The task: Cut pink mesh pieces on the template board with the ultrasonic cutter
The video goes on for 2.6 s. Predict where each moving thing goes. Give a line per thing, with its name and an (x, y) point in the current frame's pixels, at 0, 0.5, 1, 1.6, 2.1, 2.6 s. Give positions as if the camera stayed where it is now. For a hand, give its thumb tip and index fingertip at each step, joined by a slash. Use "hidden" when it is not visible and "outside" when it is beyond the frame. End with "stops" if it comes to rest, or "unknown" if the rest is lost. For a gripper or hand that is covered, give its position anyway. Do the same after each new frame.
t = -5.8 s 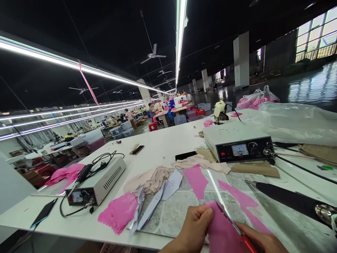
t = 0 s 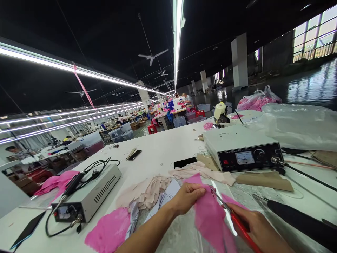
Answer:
red-handled scissors: (232, 214) (230, 204) (230, 203) (227, 212) (224, 213) (224, 213)
pink mesh piece: (211, 218) (208, 205) (209, 204) (208, 209) (207, 212) (206, 211)
left hand: (207, 190)/(213, 197) (206, 180)/(209, 190) (205, 180)/(209, 187) (202, 189)/(210, 196) (200, 193)/(208, 191) (200, 193)/(207, 191)
right hand: (227, 220)/(218, 211) (223, 208)/(221, 211) (223, 204)/(220, 208) (225, 213)/(214, 200) (217, 209)/(213, 199) (219, 213)/(210, 203)

